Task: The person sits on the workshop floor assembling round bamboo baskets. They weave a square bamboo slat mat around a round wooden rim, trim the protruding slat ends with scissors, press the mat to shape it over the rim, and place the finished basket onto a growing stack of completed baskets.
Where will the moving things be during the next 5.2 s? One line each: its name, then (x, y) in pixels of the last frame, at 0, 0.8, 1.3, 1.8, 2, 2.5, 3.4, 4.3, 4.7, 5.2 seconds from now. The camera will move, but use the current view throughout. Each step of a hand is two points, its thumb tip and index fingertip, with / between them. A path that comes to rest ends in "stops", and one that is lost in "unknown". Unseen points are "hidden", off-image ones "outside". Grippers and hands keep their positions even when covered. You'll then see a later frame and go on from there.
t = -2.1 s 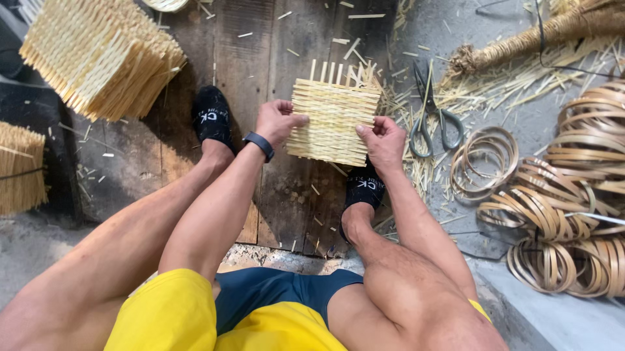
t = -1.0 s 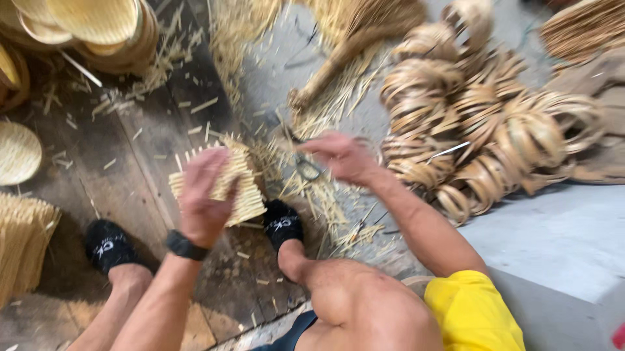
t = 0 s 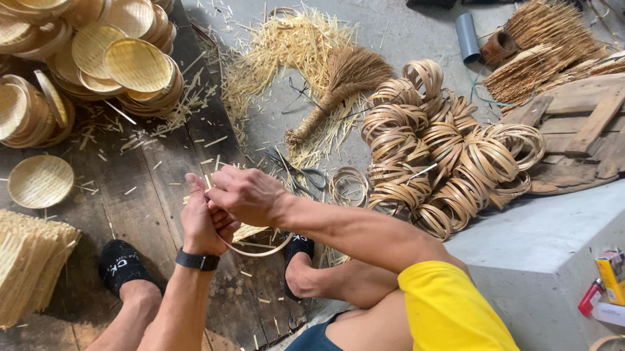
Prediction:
square woven bamboo mat: (239, 222) (239, 222) (239, 222) (239, 222) (239, 222) (239, 222) (239, 222) (232, 211) (229, 210) (230, 190)
thin bamboo rim ring: (252, 214) (227, 204) (220, 197) (230, 210) (229, 210) (228, 210) (231, 209) (235, 215) (231, 212) (232, 207)
left hand: (184, 174)/(202, 213) (193, 179)/(185, 200) (184, 186)/(190, 190) (204, 214)/(200, 211) (203, 214)/(198, 211) (203, 214)/(197, 212) (200, 206)/(194, 205) (229, 179)/(224, 189) (231, 192)/(225, 184) (235, 235)/(237, 229)
right hand: (219, 198)/(225, 194) (240, 166)/(254, 180) (245, 186)/(243, 182) (249, 198)/(249, 192) (251, 197)/(251, 192) (250, 199)/(250, 193) (247, 190)/(249, 185) (243, 192)/(250, 199) (267, 172)/(276, 175) (307, 189)/(311, 180)

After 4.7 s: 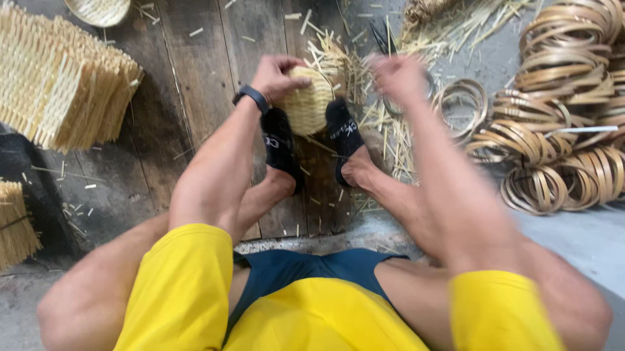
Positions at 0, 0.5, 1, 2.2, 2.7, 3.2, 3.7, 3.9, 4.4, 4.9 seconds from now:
square woven bamboo mat: (309, 99) (314, 70) (322, 57) (323, 59) (319, 59) (313, 66) (312, 69) (310, 61) hidden hidden
thin bamboo rim ring: (309, 100) (310, 92) (316, 77) (321, 86) (319, 87) (317, 93) (317, 95) (317, 91) (318, 97) (314, 97)
round wooden mold with block handle: hidden (309, 90) (318, 78) (322, 86) (320, 88) (318, 93) (319, 96) (318, 92) (320, 99) (315, 98)
large metal scissors: (391, 60) (391, 60) (395, 80) (369, 94) (375, 87) (373, 90) (366, 88) (369, 96) (361, 90) (361, 88)
left hand: (317, 76)/(311, 60) (305, 128)/(309, 123) (333, 105)/(331, 74) (331, 111)/(315, 74) (324, 113)/(319, 74) (321, 112)/(319, 77) (319, 115)/(323, 82) (316, 112)/(322, 79) (317, 118)/(329, 89) (325, 120)/(330, 96)
right hand: (369, 60)/(378, 68) (406, 97)/(416, 86) (383, 107)/(389, 96) (382, 114)/(395, 107) (394, 96)/(404, 102) (378, 103)/(399, 99) (389, 100)/(393, 94) (376, 119)/(381, 118) (378, 102)/(388, 95) (372, 104)/(390, 92)

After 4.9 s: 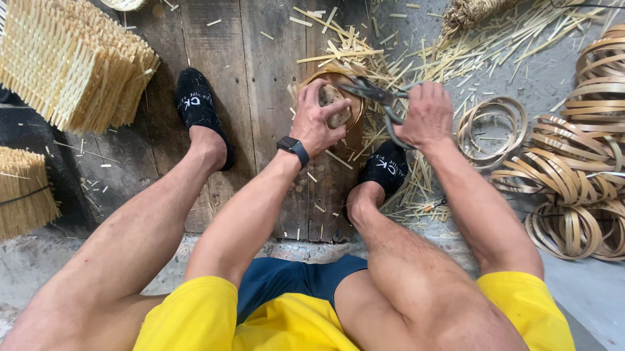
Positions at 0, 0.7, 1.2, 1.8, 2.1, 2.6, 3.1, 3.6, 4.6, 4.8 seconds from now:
thin bamboo rim ring: (332, 102) (328, 104) (329, 106) (327, 107) (327, 108) (338, 128) (333, 113) (339, 94) hidden hidden
round wooden mold with block handle: (333, 103) (330, 105) (330, 106) (328, 108) (326, 109) (338, 131) (333, 111) (350, 104) (373, 104) (359, 102)
large metal scissors: (384, 98) (383, 98) (376, 98) (406, 92) (431, 82) stops
left hand: (341, 128)/(349, 103) (333, 122)/(340, 91) (326, 123)/(335, 86) (331, 134)/(347, 106) (313, 82)/(311, 82) (332, 96)/(330, 91) (315, 117)/(320, 118) (334, 89)/(333, 81) outside (306, 37)/(303, 44)
right hand: (396, 114)/(417, 103) (401, 108)/(415, 111) (403, 107)/(410, 109) (409, 107)/(425, 109) (420, 113)/(450, 87) (361, 118)/(363, 115) (354, 122)/(359, 125) (341, 116)/(350, 109) (381, 107)/(371, 103) (370, 108)/(358, 98)

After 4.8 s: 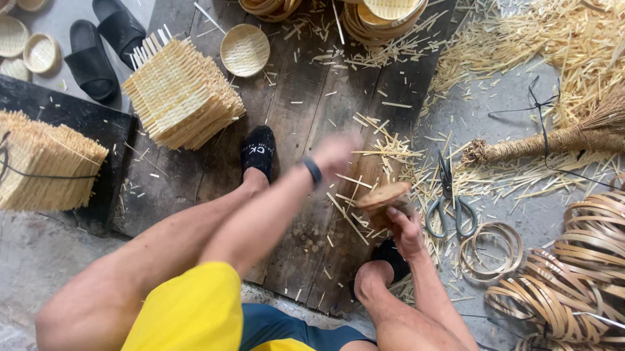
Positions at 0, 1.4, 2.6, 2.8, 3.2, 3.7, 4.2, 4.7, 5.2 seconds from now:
round wooden mold with block handle: (387, 203) (361, 189) hidden hidden hidden hidden hidden hidden hidden
square woven bamboo mat: hidden (178, 92) (343, 197) (339, 196) (360, 201) stops
thin bamboo rim ring: (491, 253) (491, 253) (491, 253) (491, 253) (494, 251) (442, 311) (403, 272) (389, 208) (366, 199)
left hand: (359, 144)/(352, 146) (266, 79)/(267, 87) (323, 197)/(317, 185) (322, 196)/(310, 177) (378, 206)/(385, 189) (425, 219)/(428, 247) (393, 177)/(397, 223) (375, 159)/(367, 181) (349, 160)/(345, 169)
right hand: (396, 211)/(387, 199) (398, 205)/(389, 205) (389, 215)/(401, 210) (446, 248)/(461, 246) (473, 265)/(475, 255) (437, 271)/(447, 265) (401, 220)/(410, 213) (445, 187)/(422, 204) (399, 201)/(402, 198)

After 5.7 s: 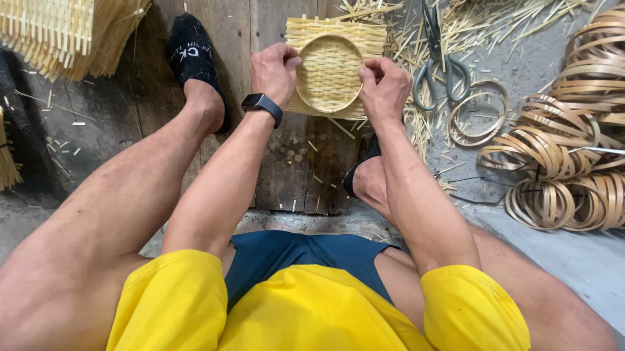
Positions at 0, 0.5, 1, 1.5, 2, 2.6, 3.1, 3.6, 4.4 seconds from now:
large metal scissors: (436, 55) (436, 55) (436, 55) (436, 55) (436, 55) (436, 55) (436, 55) (436, 55) (422, 97)
square woven bamboo mat: (334, 68) (334, 68) (334, 68) (334, 68) (341, 69) (340, 72) (339, 76) (353, 81) (360, 34)
thin bamboo rim ring: (330, 73) (327, 71) (330, 71) (330, 74) (337, 77) (334, 83) (334, 79) (332, 65) (337, 62)
left hand: (293, 55)/(295, 53) (294, 56)/(292, 52) (297, 56)/(294, 51) (298, 58)/(296, 50) (349, 33)/(348, 31) (351, 36)/(342, 40) (357, 38)/(350, 33) (323, 98)/(334, 90) (349, 86)/(352, 51)
right hand: (363, 68)/(367, 63) (365, 63)/(365, 61) (364, 65)/(367, 61) (364, 65)/(367, 61) (324, 106)/(320, 120) (362, 62)/(365, 71) (385, 53)/(381, 65) (479, 80)/(487, 74) (403, 115)/(422, 112)

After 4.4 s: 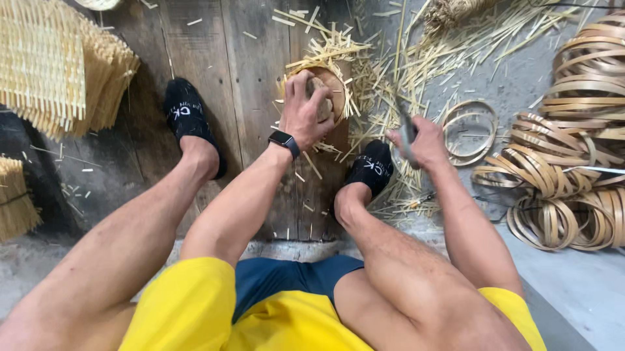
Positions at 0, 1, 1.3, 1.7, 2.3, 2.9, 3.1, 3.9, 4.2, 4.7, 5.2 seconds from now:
round wooden mold with block handle: (317, 96) (316, 98) (316, 102) (314, 103) (313, 105) (316, 104) (315, 104) (315, 100) (319, 100) (319, 103) (331, 126)
large metal scissors: (404, 122) (377, 97) (372, 97) (367, 96) (367, 95) (367, 96) (373, 99) (374, 96) (372, 92) (412, 81) (416, 87)
square woven bamboo mat: (327, 76) (310, 71) (304, 78) (302, 79) (308, 78) (318, 77) (317, 76) hidden hidden hidden hidden
thin bamboo rim ring: (316, 96) (315, 99) (314, 103) (312, 104) (312, 106) (315, 104) (314, 103) (315, 99) (318, 100) (319, 103) (331, 122)
left hand: (331, 117)/(328, 87) (320, 116)/(306, 78) (314, 119)/(315, 82) (318, 122)/(324, 85) (320, 132)/(335, 108) (319, 128)/(317, 83) (311, 129)/(324, 86) (322, 128)/(335, 109) (323, 127)/(337, 115) (312, 72)/(306, 66) (327, 90)/(325, 84)
right hand: (390, 139)/(410, 133) (398, 110)/(409, 104) (393, 106)/(403, 103) (390, 106)/(400, 104) (381, 109)/(398, 99) (384, 107)/(400, 104) (388, 109)/(405, 104) (392, 107)/(406, 100) (392, 104)/(404, 99) (392, 109)/(412, 90) (352, 106)/(353, 103)

